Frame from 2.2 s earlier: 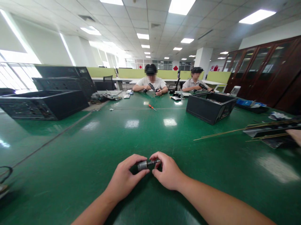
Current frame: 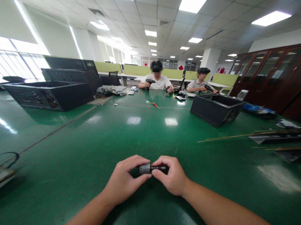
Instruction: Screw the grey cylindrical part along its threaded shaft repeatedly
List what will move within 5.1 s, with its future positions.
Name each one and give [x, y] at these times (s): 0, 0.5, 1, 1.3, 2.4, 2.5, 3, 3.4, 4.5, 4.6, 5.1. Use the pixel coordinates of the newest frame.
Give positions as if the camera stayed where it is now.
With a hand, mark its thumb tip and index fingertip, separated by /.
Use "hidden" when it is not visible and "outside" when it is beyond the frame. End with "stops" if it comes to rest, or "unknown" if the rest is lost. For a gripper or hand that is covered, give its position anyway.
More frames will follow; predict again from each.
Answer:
left hand: [150, 173]/[151, 165] [149, 173]/[150, 165] [148, 173]/[149, 164] [149, 173]/[150, 165] [147, 173]/[149, 165] [147, 172]/[149, 164] [147, 172]/[148, 164] [146, 172]/[148, 164] [146, 171]/[147, 162] stops

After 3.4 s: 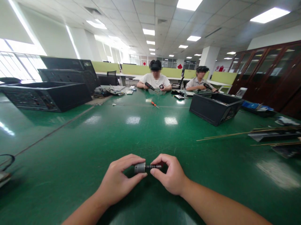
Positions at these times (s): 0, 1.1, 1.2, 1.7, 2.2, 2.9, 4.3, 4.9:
grey cylindrical part with threaded shaft: [143, 167] [143, 167] [143, 167] [142, 166] [142, 165] [142, 165] [140, 163] [139, 163]
left hand: [144, 172]/[146, 164] [144, 171]/[145, 162] [144, 171]/[145, 162] [142, 170]/[144, 161] [142, 169]/[144, 161] [142, 169]/[143, 160] [141, 168]/[142, 159] [139, 167]/[140, 158]
right hand: [152, 171]/[152, 169] [154, 169]/[153, 168] [154, 169]/[153, 168] [154, 169]/[154, 168] [155, 168]/[154, 167] stops

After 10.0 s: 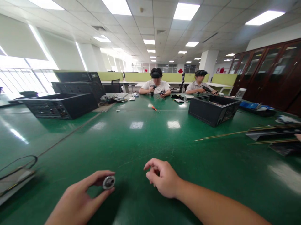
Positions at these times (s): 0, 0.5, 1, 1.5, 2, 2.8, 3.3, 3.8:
grey cylindrical part with threaded shaft: [109, 182] [145, 161] stops
left hand: [120, 184]/[122, 173] [149, 167]/[151, 160] [150, 168]/[150, 161] [150, 166]/[150, 161] [150, 166]/[149, 160] [149, 166]/[148, 159] stops
right hand: [148, 174]/[144, 171] [159, 169]/[154, 158] [154, 169]/[152, 164] [152, 166]/[152, 164] [152, 166]/[153, 165] stops

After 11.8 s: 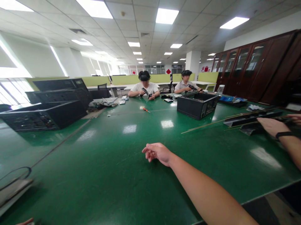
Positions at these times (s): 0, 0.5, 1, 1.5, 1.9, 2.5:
grey cylindrical part with threaded shaft: hidden [110, 161] [139, 158] stops
right hand: [146, 144]/[143, 153] [145, 154]/[144, 147] [146, 163]/[144, 153] [145, 162]/[143, 157] stops

